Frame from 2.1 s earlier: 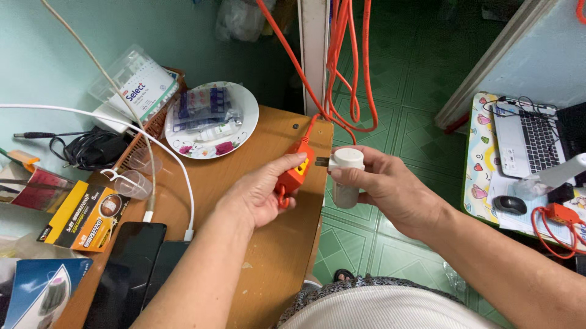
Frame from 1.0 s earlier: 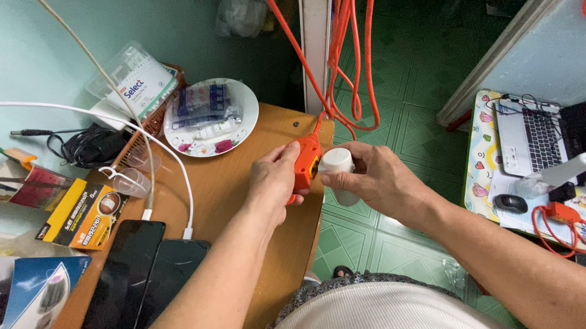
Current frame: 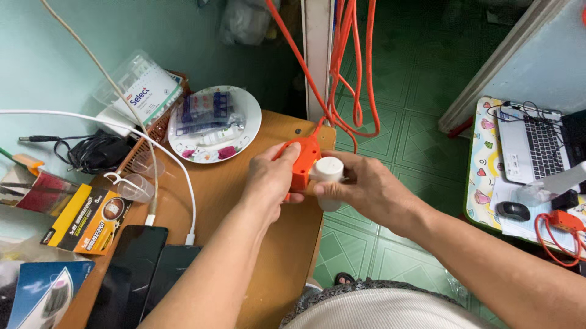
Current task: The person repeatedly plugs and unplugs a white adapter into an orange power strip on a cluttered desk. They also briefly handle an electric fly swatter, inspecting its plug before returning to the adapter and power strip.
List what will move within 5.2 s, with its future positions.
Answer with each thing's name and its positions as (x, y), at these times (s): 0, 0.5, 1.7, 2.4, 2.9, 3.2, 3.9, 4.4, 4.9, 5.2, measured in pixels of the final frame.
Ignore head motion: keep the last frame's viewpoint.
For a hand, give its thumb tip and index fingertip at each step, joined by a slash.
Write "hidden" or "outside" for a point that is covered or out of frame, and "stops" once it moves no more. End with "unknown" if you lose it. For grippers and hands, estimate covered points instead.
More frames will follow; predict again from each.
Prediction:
orange power strip with hook: (302, 164) (305, 175) (308, 179) (307, 179) (302, 170) (302, 171) (305, 171) stops
white plug-in adapter: (329, 180) (333, 180) (334, 194) (335, 192) (331, 179) (332, 178) (336, 177) (333, 175) (335, 174) (338, 180)
left hand: (296, 143)/(300, 147) (296, 159)/(304, 162) (290, 149)/(273, 138) (300, 174)/(282, 164) (295, 146)/(307, 158) (301, 148)/(304, 159) stops
right hand: (316, 191)/(321, 164) (324, 205)/(326, 185) (375, 193)/(373, 180) (326, 212)/(326, 183) (315, 182)/(322, 176) (313, 185)/(323, 177) (317, 186)/(330, 177) (321, 185)/(333, 180) stops

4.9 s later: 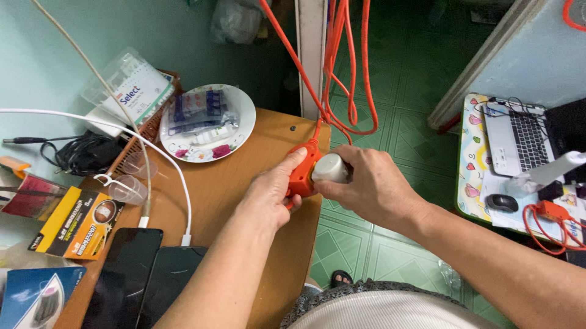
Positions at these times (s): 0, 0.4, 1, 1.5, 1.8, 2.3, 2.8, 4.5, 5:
orange power strip with hook: (303, 171) (304, 171) (300, 168) (283, 170) (277, 168) (260, 172) stops
white plug-in adapter: (331, 174) (335, 179) (343, 179) (366, 185) (361, 184) (341, 178) (304, 189) (298, 182) (299, 182)
left hand: (301, 149)/(303, 162) (301, 148)/(303, 162) (295, 145)/(298, 160) (276, 159)/(272, 158) (273, 166)/(258, 155) (351, 189)/(335, 186) (304, 204)/(291, 188) (307, 206)/(297, 182) (298, 203)/(294, 178)
right hand: (319, 187)/(333, 179) (320, 186)/(331, 177) (326, 181)/(332, 174) (360, 165)/(356, 167) (365, 163)/(363, 170) (349, 162)/(340, 172) (322, 179)/(319, 188) unknown

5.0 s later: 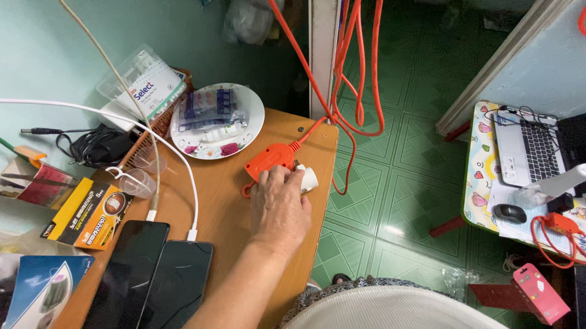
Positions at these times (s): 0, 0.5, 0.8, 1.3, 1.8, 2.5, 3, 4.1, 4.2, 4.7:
orange power strip with hook: (271, 162) (271, 162) (271, 162) (271, 162) (290, 163) (314, 166) (318, 163) (317, 166) (314, 166) (302, 176)
white plug-in adapter: (306, 180) (307, 181) (318, 171) (351, 174) (358, 186) (354, 179) (351, 176) (353, 180) (347, 179) (328, 184)
left hand: (305, 200)/(302, 175) (299, 197)/(299, 169) (326, 183)/(314, 162) (348, 177)/(330, 151) (299, 183)/(278, 160) (305, 150)/(312, 152) (311, 145)/(307, 145) (265, 148)/(268, 157) (271, 151)/(276, 157) (286, 169)/(285, 165)

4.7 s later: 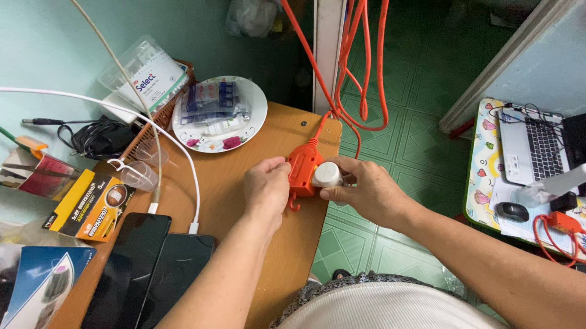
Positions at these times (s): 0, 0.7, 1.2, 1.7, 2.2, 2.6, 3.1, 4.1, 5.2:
orange power strip with hook: (303, 170) (311, 163) (320, 160) (320, 160) (318, 162) (318, 166) (321, 165) (320, 165) (321, 160)
white plug-in adapter: (329, 178) (339, 177) (352, 170) (354, 169) (354, 170) (353, 173) (354, 175) (355, 174) (355, 168)
left hand: (287, 163)/(286, 159) (305, 148)/(313, 156) (318, 147)/(323, 158) (328, 148)/(329, 161) (327, 149)/(329, 160) (326, 151)/(328, 162) (328, 153)/(329, 166) (328, 153)/(330, 165) (325, 145)/(329, 157)
right hand: (322, 195)/(322, 176) (328, 184)/(329, 171) (336, 176)/(337, 165) (334, 176)/(343, 171) (336, 177)/(342, 171) (333, 179)/(342, 175) (336, 180)/(341, 176) (336, 180)/(343, 177) (339, 174)/(344, 168)

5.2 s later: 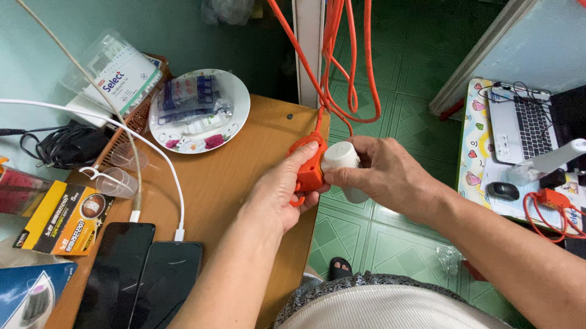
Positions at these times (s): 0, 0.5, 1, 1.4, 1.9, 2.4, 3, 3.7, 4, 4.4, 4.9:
orange power strip with hook: (308, 164) (306, 163) (305, 162) (304, 161) (299, 162) (299, 163) (287, 156) (286, 154) (289, 153) (296, 156) (300, 157)
white plug-in adapter: (345, 169) (342, 171) (342, 171) (340, 170) (335, 166) (335, 168) (390, 157) (392, 158) (371, 171) (341, 164) (340, 161)
left hand: (312, 144)/(318, 157) (306, 143)/(310, 155) (305, 144)/(308, 154) (304, 142)/(306, 151) (303, 145)/(306, 154) (303, 146)/(306, 156) (286, 136)/(293, 150) (274, 135)/(293, 149) (276, 135)/(294, 152) (285, 137)/(300, 152) (290, 138)/(305, 153)
right hand: (328, 177)/(333, 169) (324, 176)/(327, 168) (321, 176)/(325, 168) (323, 178)/(327, 168) (319, 179)/(335, 168) (320, 180)/(331, 168) (396, 132)/(386, 141) (409, 136)/(397, 140) (377, 152)/(362, 149) (332, 168)/(335, 141) (329, 171)/(334, 145)

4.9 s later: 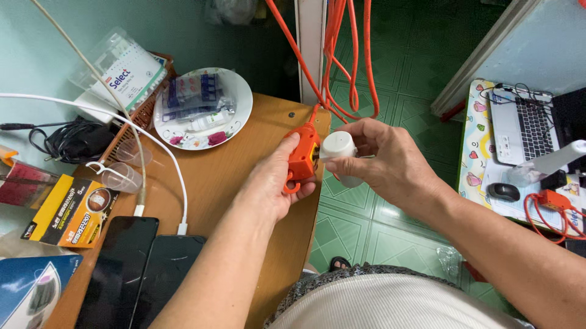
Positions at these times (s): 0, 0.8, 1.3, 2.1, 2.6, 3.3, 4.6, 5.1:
white plug-in adapter: (342, 156) (336, 155) (344, 162) (335, 160) (340, 165) (343, 165) stops
left hand: (294, 134)/(308, 149) (294, 126)/(309, 141) (248, 119)/(262, 139) (296, 130)/(302, 138) (302, 134)/(307, 138) (313, 137)/(309, 140) stops
right hand: (330, 166)/(336, 141) (323, 162)/(332, 139) (331, 166)/(337, 145) (334, 177)/(343, 134) (325, 173)/(325, 158) (327, 170)/(325, 161) (327, 170)/(338, 165) (328, 170)/(329, 162)

